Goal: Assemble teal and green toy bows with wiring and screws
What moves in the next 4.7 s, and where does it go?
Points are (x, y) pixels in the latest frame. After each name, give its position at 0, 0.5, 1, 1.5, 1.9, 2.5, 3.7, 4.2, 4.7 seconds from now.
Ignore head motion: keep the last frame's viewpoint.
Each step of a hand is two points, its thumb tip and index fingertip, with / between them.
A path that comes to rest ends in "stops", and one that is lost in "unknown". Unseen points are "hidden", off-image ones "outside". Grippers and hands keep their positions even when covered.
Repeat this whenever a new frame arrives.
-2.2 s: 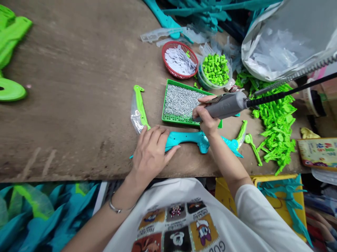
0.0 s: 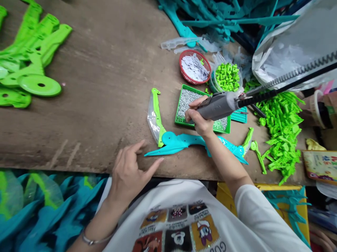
teal and green toy bow: (200, 141) (181, 144) (171, 149) (211, 142) (216, 145) (222, 154) (240, 151) (218, 137) (238, 160)
grey electric screwdriver: (216, 108) (216, 130) (197, 127) (252, 111) (253, 107) (242, 117) stops
left hand: (160, 159)/(146, 141) (161, 156)/(153, 148) (160, 157)/(155, 152) (160, 157)/(155, 149) (156, 157)/(155, 149) (154, 160)/(160, 150) unknown
right hand: (187, 109)/(190, 106) (180, 135)/(183, 121) (159, 143)/(165, 138) (222, 110)/(225, 104) (220, 109)/(223, 101) (214, 120)/(218, 107) (233, 161)/(237, 149) (256, 157)/(257, 152) (228, 182)/(229, 178)

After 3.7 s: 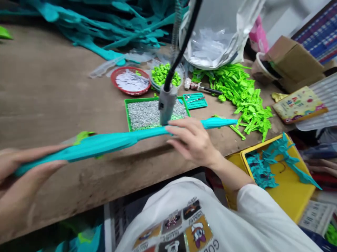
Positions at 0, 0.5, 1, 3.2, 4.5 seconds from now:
teal and green toy bow: (163, 131) (171, 130) (183, 139) (157, 143) (157, 150)
right hand: (172, 142)/(165, 131) (211, 130)/(211, 125) (197, 162)/(196, 158) (202, 151)/(203, 149) (208, 137)/(215, 129)

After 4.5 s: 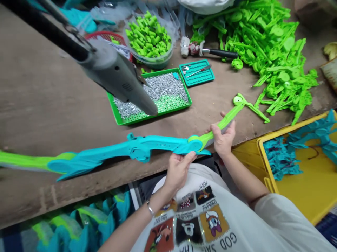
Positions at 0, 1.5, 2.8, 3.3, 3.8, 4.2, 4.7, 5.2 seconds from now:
teal and green toy bow: (139, 147) (138, 138) (135, 135) (137, 135) (145, 137) (147, 136) (147, 152) (156, 176)
left hand: (195, 151)/(193, 145) (194, 150)/(193, 146) (189, 144)/(184, 141) (191, 140)/(192, 139) (187, 156)/(191, 155) (129, 143)/(121, 124) (126, 161)/(124, 154) (139, 192)/(136, 189)
right hand: (211, 124)/(222, 113) (211, 110)/(216, 110) (210, 116)/(214, 116) (203, 135)/(202, 126) (191, 143)/(181, 123) (180, 119)/(178, 100) (237, 103)/(232, 94) (219, 61)/(215, 52)

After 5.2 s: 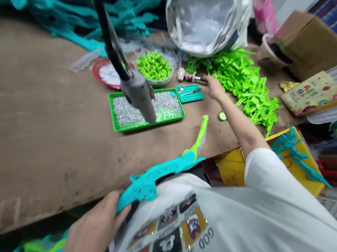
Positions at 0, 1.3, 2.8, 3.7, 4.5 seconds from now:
teal and green toy bow: (144, 187) (156, 205) (174, 200) (160, 185) (139, 154)
cloth-wrapped hammer: (197, 79) (226, 168) (93, 200) (201, 113) (199, 98)
left hand: (124, 205)/(120, 203) (147, 217)/(143, 208) (164, 191)/(168, 190) (132, 186)/(154, 171) (115, 164)/(129, 147)
right hand: (207, 86)/(203, 80) (229, 174)/(223, 167) (122, 188)/(133, 181) (204, 118)/(204, 117) (149, 80)/(148, 81)

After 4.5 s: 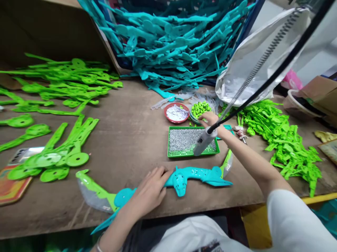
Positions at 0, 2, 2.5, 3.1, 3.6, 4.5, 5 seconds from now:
teal and green toy bow: (180, 180) (187, 176) (187, 177) (187, 177) (187, 177) (187, 177) (183, 180)
left hand: (162, 185)/(174, 171) (193, 178)/(187, 163) (193, 178)/(188, 163) (194, 179)/(188, 163) (194, 179)/(188, 163) (195, 179)/(190, 163) (178, 192)/(179, 172)

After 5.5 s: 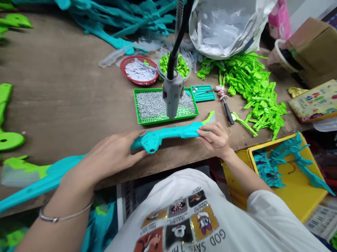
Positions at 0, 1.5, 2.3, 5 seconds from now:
left hand: (148, 148)/(148, 132) (167, 146)/(168, 133) (166, 147)/(158, 131) unknown
right hand: (200, 138)/(197, 135) (206, 141)/(208, 140) (182, 144)/(176, 135) unknown

